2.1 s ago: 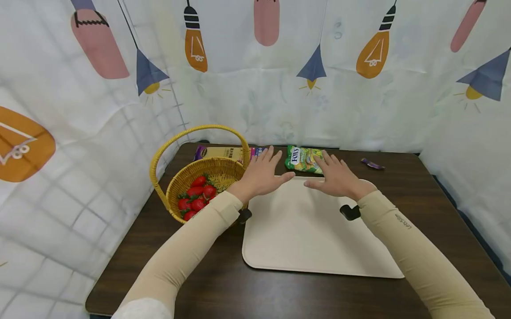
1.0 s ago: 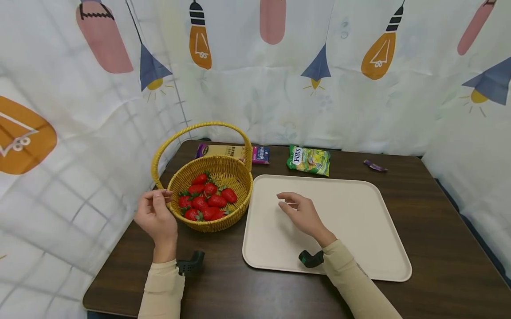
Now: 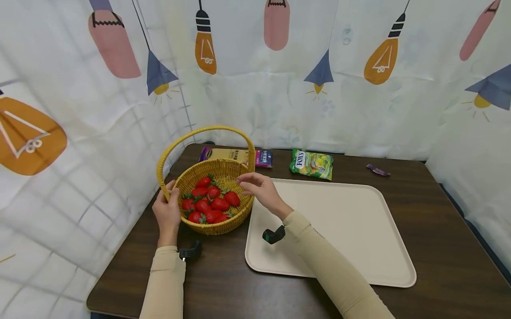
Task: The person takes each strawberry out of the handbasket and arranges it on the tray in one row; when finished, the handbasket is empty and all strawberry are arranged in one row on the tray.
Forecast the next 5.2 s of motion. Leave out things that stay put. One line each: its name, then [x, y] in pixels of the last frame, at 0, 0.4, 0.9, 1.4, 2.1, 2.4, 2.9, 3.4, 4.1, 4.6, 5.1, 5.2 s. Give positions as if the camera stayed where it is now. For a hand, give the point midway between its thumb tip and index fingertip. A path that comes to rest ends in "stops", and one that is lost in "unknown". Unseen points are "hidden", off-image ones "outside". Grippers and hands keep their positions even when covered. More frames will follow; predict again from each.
red strawberry: [213, 215] [213, 215] [213, 215] [213, 215] [212, 217] [213, 215] [212, 217] [214, 206] [233, 199] [257, 200] [272, 197] [272, 199]
right hand: [231, 182] [208, 190] [203, 208] [201, 216] [208, 222] [204, 215] [206, 222] [205, 210] [226, 199] [253, 195] [267, 195] [266, 197]

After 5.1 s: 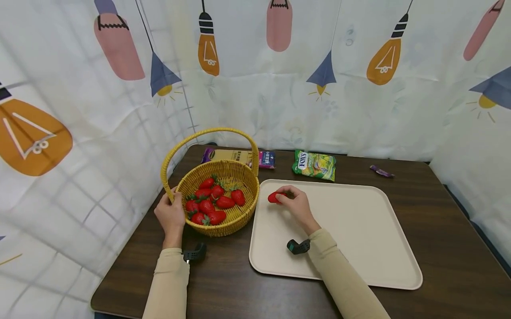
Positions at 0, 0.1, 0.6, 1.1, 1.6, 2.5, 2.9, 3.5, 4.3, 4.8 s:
red strawberry: [275, 198] [275, 200] [274, 208] [271, 206] [265, 206] stops
right hand: [269, 196] [269, 198] [265, 203] [263, 203] [259, 206] [249, 192] [223, 193] [201, 210] [202, 219] [204, 225]

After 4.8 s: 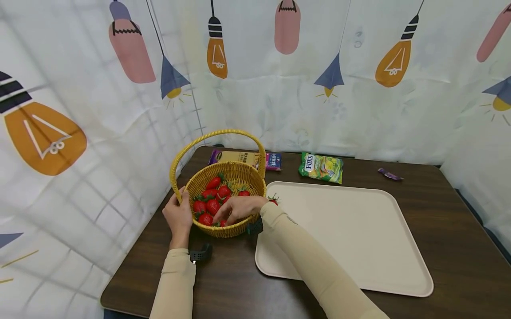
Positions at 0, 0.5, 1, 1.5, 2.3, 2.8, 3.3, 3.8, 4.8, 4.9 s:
red strawberry: [225, 221] [225, 221] [224, 215] [227, 204] [256, 200] [276, 203] [287, 203] [285, 209] stops
right hand: [211, 226] [210, 223] [209, 213] [212, 203] [245, 197] [268, 199] [279, 200] [278, 206] [280, 202] [281, 200]

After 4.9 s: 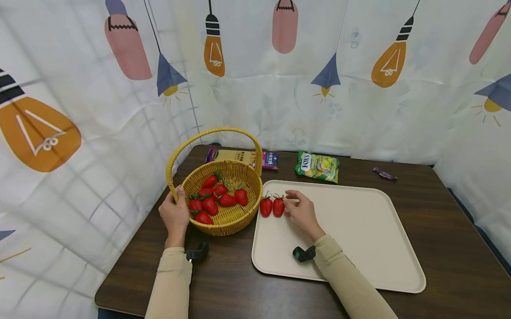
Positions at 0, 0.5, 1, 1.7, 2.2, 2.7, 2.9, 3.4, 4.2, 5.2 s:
red strawberry: [204, 218] [204, 218] [204, 218] [204, 218] [204, 218] [204, 218] [204, 218] [204, 218] [206, 218] [214, 202]
right hand: [278, 198] [280, 194] [263, 185] [211, 194] [199, 201] [193, 211] [192, 215] [194, 221] [195, 223] [200, 201]

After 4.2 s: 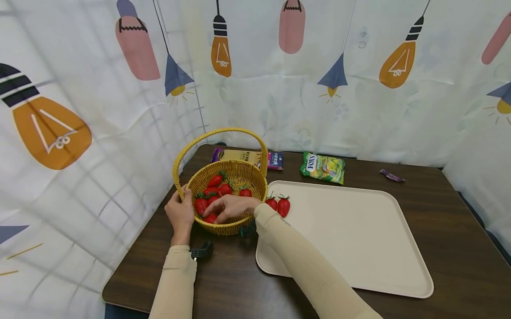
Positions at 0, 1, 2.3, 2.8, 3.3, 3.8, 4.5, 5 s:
red strawberry: [211, 217] [219, 201] [261, 198] [278, 204] [292, 205] [297, 207] stops
right hand: [200, 221] [205, 200] [251, 195] [269, 200] [284, 202] [289, 203] stops

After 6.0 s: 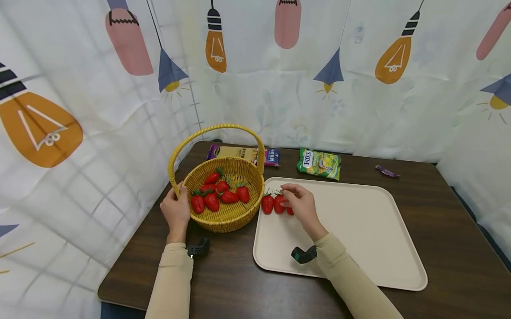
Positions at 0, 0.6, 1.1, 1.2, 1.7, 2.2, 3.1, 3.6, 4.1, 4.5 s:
red strawberry: [243, 194] [243, 194] [243, 194] [243, 194] [243, 194] [240, 199] [237, 212] [234, 213] [230, 209] [225, 201]
red strawberry: [229, 197] [229, 197] [229, 197] [229, 197] [229, 197] [225, 204] [220, 217] stops
right hand: [276, 190] [239, 179] [230, 178] [229, 178] [222, 183] [218, 194] [219, 218] [219, 222] [214, 215] [214, 204]

